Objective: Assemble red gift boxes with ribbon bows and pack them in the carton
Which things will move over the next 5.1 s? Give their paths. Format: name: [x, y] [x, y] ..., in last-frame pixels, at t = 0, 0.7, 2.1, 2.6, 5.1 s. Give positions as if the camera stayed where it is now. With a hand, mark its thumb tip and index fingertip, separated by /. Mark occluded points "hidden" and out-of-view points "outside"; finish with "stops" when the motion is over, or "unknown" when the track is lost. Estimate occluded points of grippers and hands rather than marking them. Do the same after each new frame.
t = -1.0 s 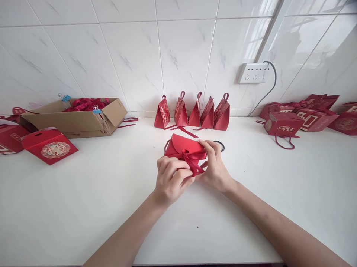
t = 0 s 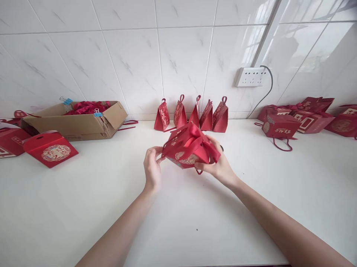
red gift box with ribbon bow and rope handle: [196, 148] [209, 139] [188, 154] [185, 153] hidden
left hand: [154, 149]/[161, 150] [165, 151]/[170, 154] [182, 168]/[187, 171] [157, 145]/[157, 150] unknown

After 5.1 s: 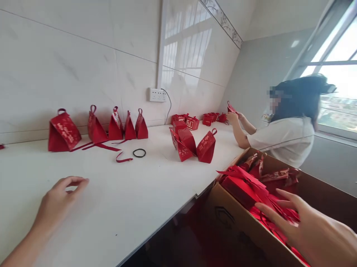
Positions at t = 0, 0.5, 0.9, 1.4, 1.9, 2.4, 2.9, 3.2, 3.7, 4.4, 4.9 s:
red gift box with cartoon bride and groom: [186, 138] [181, 137] [88, 172] [111, 193] [100, 199] [91, 203] [48, 187] [48, 191] [40, 195] [55, 202] [83, 196]
right hand: [254, 198]/[266, 191] [172, 144]/[175, 143] [125, 134]/[127, 139] [118, 152]/[121, 156] [107, 162]/[106, 168] [95, 181]/[92, 179] outside [135, 203]/[132, 180] [123, 188]/[124, 174] [82, 145]/[85, 148] [92, 187]/[89, 189]

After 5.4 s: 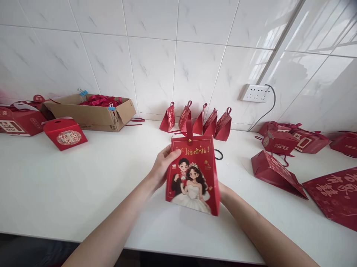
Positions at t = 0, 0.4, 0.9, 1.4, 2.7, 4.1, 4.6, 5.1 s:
red gift box with cartoon bride and groom: [192, 175] [182, 165] [192, 164] [190, 160] [201, 174] [180, 150] [112, 134] [120, 138]
red floral gift box with gold characters: [275, 173] [275, 173] [275, 173] [275, 173] [275, 173] [275, 173] [269, 166] [244, 135]
left hand: [182, 150]/[182, 150] [176, 146]/[169, 149] [174, 141]/[179, 149] [167, 141]/[175, 140] [199, 189]/[188, 163] [186, 154]/[179, 146] [137, 138]/[114, 131] [185, 153]/[185, 148]

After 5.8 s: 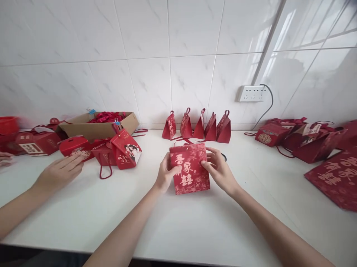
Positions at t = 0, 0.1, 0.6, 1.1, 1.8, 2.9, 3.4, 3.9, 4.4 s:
red floral gift box with gold characters: [190, 169] [187, 171] [188, 174] [188, 183] [188, 192] [193, 193] stops
left hand: [183, 166]/[179, 156] [182, 161]/[179, 159] [175, 155]/[174, 160] [169, 151]/[166, 160] [186, 149]/[185, 157] [191, 158]/[190, 166] [191, 158]/[190, 166] [191, 161]/[190, 169] [192, 171]/[193, 170]
right hand: [202, 160]/[203, 149] [200, 163]/[201, 152] [201, 165]/[195, 152] [200, 169]/[190, 156] [199, 172]/[199, 154] [199, 169]/[197, 171] [201, 170]/[198, 171] [198, 172]/[199, 177] [199, 171]/[201, 176]

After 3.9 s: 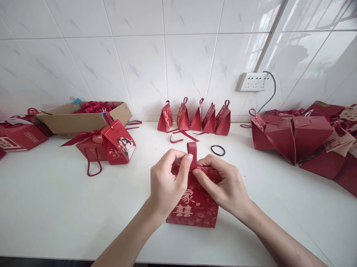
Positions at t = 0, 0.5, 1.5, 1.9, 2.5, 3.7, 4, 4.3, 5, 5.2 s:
red floral gift box with gold characters: [194, 195] [194, 196] [281, 230] [240, 200] [200, 172] [198, 167] [190, 147] [195, 151] stops
left hand: [188, 157]/[188, 166] [190, 168]/[191, 167] [222, 197]/[234, 207] [205, 178]/[200, 185] [177, 146]/[183, 155] [172, 149]/[176, 153] [168, 151]/[173, 148] stops
right hand: [196, 169]/[198, 174] [197, 168]/[199, 173] [252, 165]/[230, 161] [228, 148]/[219, 150] [203, 154]/[205, 162] [205, 147]/[195, 154] [209, 156]/[215, 131] [199, 165]/[193, 158] stops

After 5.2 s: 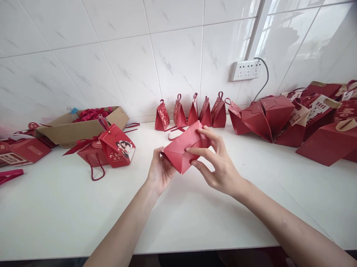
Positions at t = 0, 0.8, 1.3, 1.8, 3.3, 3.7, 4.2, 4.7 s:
red floral gift box with gold characters: [186, 147] [136, 144] [128, 141] [129, 144] stops
red gift box with white picture panel and window: [278, 115] [277, 110] [277, 108] [277, 110] [205, 172] [205, 172] [189, 152] [196, 179]
left hand: [165, 146]/[171, 146] [137, 149]/[129, 143] [157, 147]/[150, 137] [166, 153]/[170, 151] [196, 172]/[193, 155] [196, 172]/[194, 155] [192, 164]/[180, 145] [174, 150]/[174, 143]
right hand: [195, 158]/[187, 152] [193, 164]/[190, 155] [264, 128]/[266, 122] [274, 127]/[271, 127] [206, 148]/[203, 142] [213, 138]/[205, 134] [191, 158]/[197, 135] [198, 147]/[196, 148]

